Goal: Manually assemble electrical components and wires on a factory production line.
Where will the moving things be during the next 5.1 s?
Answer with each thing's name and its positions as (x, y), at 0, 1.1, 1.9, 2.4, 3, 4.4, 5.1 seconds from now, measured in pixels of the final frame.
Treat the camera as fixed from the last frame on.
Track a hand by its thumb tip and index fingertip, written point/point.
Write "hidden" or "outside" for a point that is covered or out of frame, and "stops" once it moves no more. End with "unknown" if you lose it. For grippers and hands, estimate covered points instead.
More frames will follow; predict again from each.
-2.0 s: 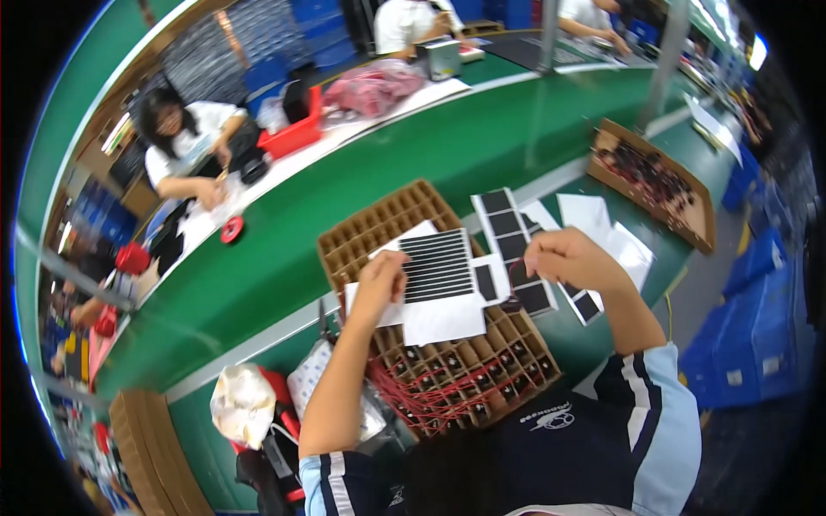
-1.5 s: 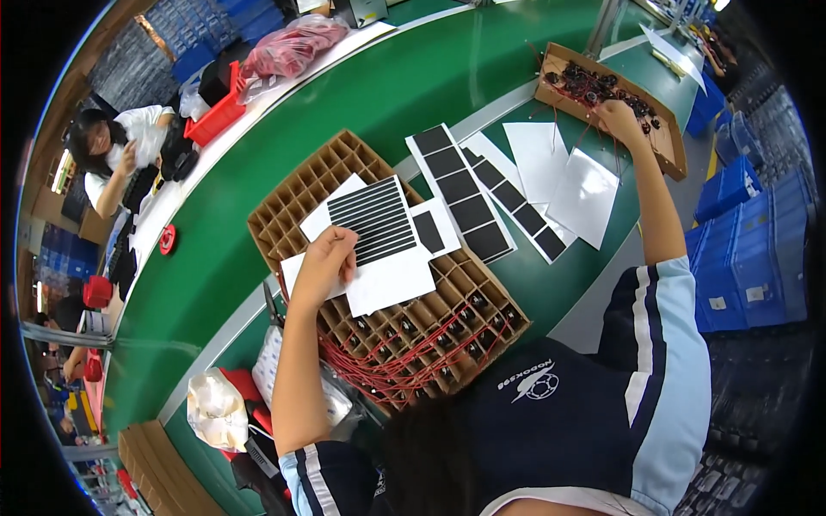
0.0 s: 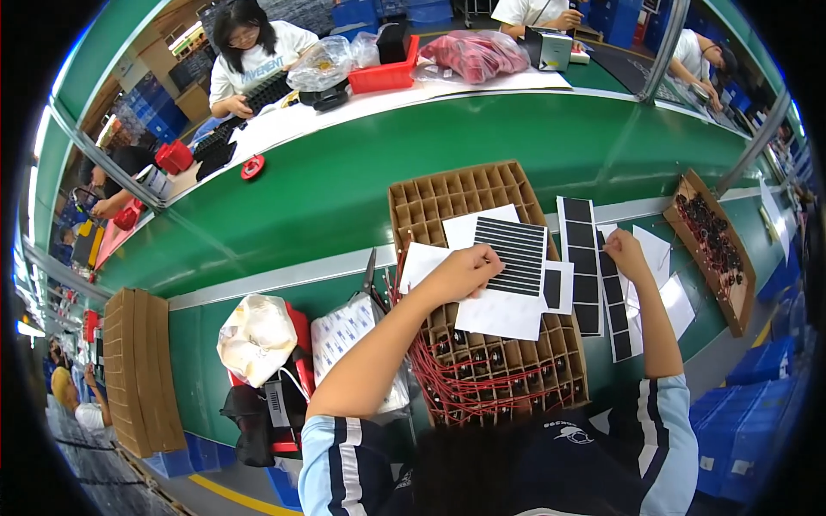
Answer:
left hand: (501, 265)/(495, 270) (487, 246)/(490, 255) (461, 224)/(461, 233) (492, 347)/(480, 339) (485, 366)/(482, 365) (515, 298)/(525, 283) (518, 270)/(502, 254)
right hand: (607, 248)/(612, 243) (607, 246)/(612, 244) (606, 245)/(615, 247) (616, 238)/(615, 240) (526, 249)/(527, 224) (519, 238)/(516, 231) (523, 240)/(518, 218)

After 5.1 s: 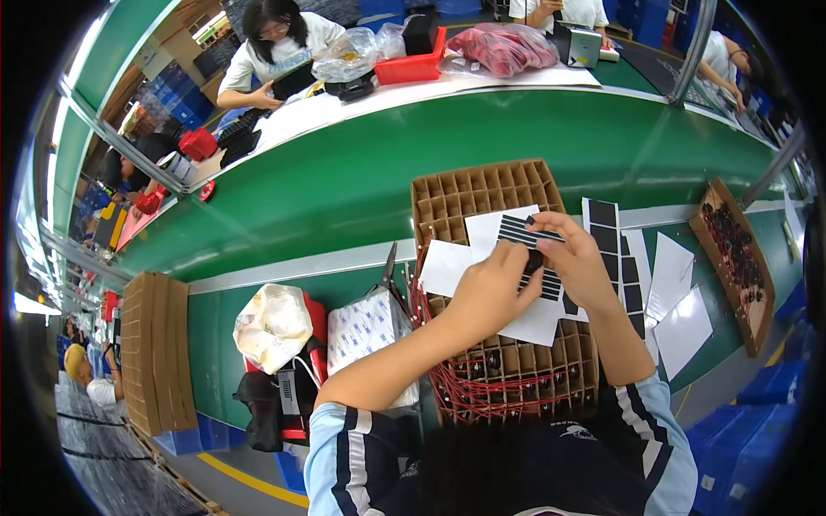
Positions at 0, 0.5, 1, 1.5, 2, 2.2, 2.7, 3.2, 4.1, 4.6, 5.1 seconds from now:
round black speaker with red wire: (533, 262) (522, 255) (526, 263) (526, 259) (526, 259) (528, 260) (479, 226) (499, 336) (501, 341) stops
left hand: (537, 273)/(521, 256) (515, 237)/(531, 242) (519, 240)/(533, 256) (518, 238)/(529, 256) (517, 237)/(529, 255) (516, 238)/(529, 256) (472, 207)/(495, 229) (522, 335)/(495, 336) (522, 346)/(494, 338) stops
right hand: (544, 242)/(539, 218) (552, 253)/(550, 242) (542, 265)/(540, 261) (540, 260)/(538, 259) (538, 260)/(537, 258) (539, 259)/(544, 248) (511, 276)/(515, 262) (503, 287)/(502, 277) (508, 279)/(492, 277) (497, 285)/(489, 273) (499, 286)/(495, 276)

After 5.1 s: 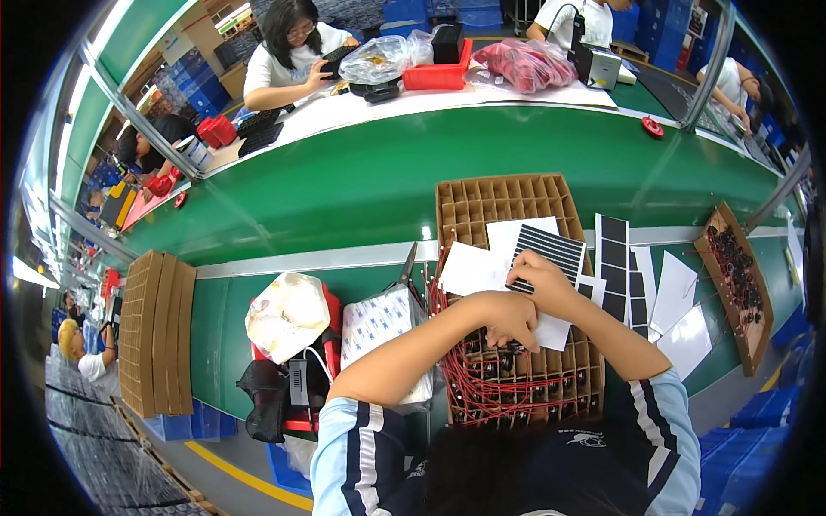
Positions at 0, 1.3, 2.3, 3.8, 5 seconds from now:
round black speaker with red wire: (514, 346) (518, 347) (516, 225) stops
thin black adhesive foam strip: (520, 286) (602, 251) (568, 225) (538, 230) (530, 232)
left hand: (536, 351)/(510, 342) (536, 356)/(510, 342) (516, 230)/(524, 210) (520, 230)/(510, 215) (508, 218)/(509, 218)
right hand: (516, 292)/(514, 282) (610, 221)/(609, 233) (574, 226)/(570, 222) (548, 233)/(547, 234) (543, 238)/(550, 246)

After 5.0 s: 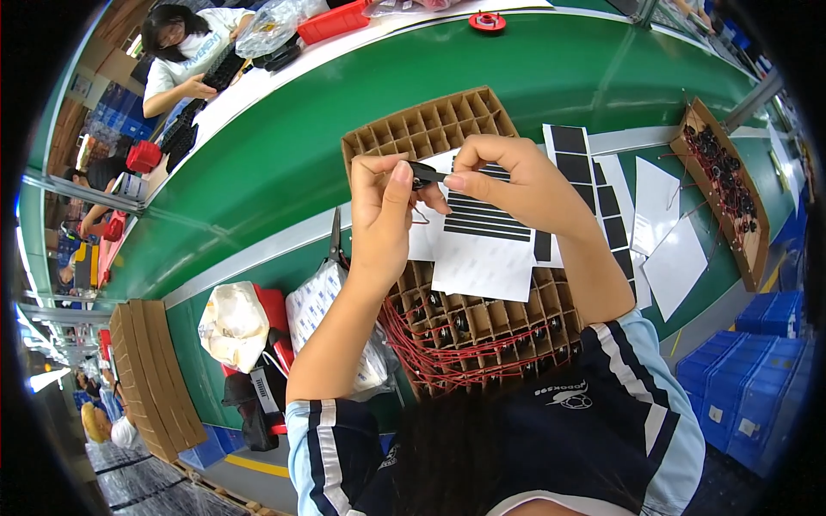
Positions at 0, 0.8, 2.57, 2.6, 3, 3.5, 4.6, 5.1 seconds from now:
left hand: (401, 167)/(407, 164) (409, 163)/(407, 163) (417, 163)/(417, 166) (417, 163)/(419, 167) (406, 158)/(422, 159) (408, 160)/(426, 158) (414, 162)/(411, 169) (421, 169)/(417, 171)
right hand: (453, 181)/(469, 187) (444, 195)/(462, 193) (439, 177)/(466, 189) (440, 176)/(467, 188) (439, 172)/(461, 187) (444, 191)/(455, 197) (442, 179)/(448, 181) (444, 178)/(455, 179)

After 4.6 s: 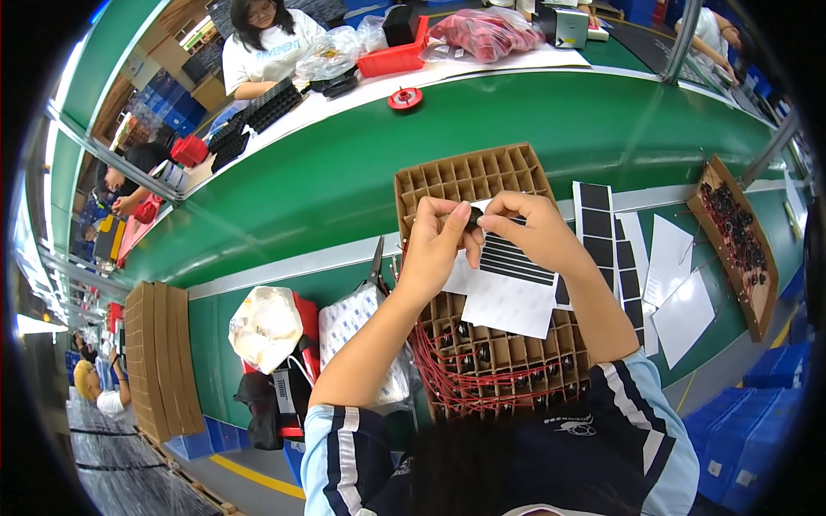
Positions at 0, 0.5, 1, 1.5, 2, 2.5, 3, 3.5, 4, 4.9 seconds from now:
left hand: (463, 205)/(458, 210) (468, 211)/(463, 213) (471, 211)/(466, 210) (475, 214)/(472, 208) (475, 214)/(473, 217) (473, 213)/(462, 215) (475, 215)/(463, 220) (473, 215)/(467, 204) (459, 211)/(478, 211) (457, 208)/(466, 186)
right hand: (486, 222)/(489, 225) (487, 221)/(495, 224) (486, 222)/(493, 226) (489, 227)/(499, 230) (491, 225)/(502, 227) (492, 224)/(501, 225) (491, 225)/(509, 230) (486, 226)/(499, 227) (482, 246)/(505, 233) (471, 254)/(467, 210)

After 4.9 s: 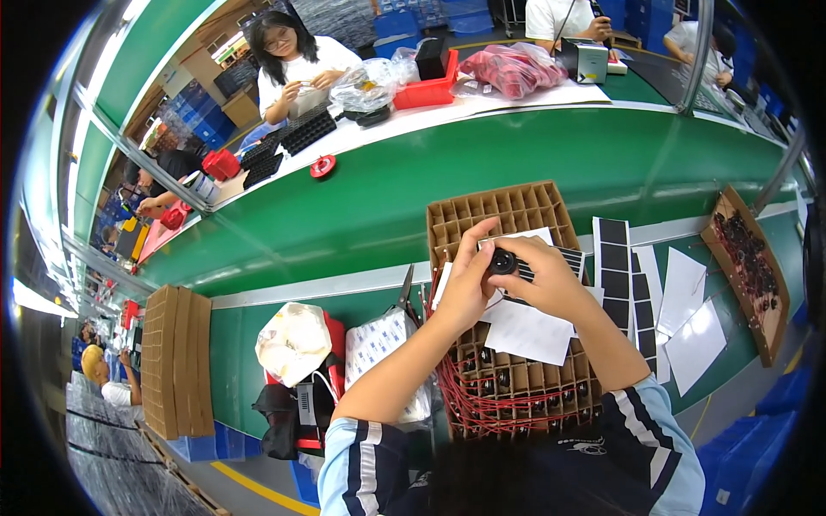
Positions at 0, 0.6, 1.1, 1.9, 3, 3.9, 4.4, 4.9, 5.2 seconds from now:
left hand: (486, 241)/(495, 221) (491, 243)/(498, 223) (481, 238)/(496, 224) (493, 246)/(496, 225) (509, 262)/(499, 233) (489, 245)/(499, 231) (490, 245)/(500, 234) (486, 237)/(506, 232) (505, 254)/(505, 235)

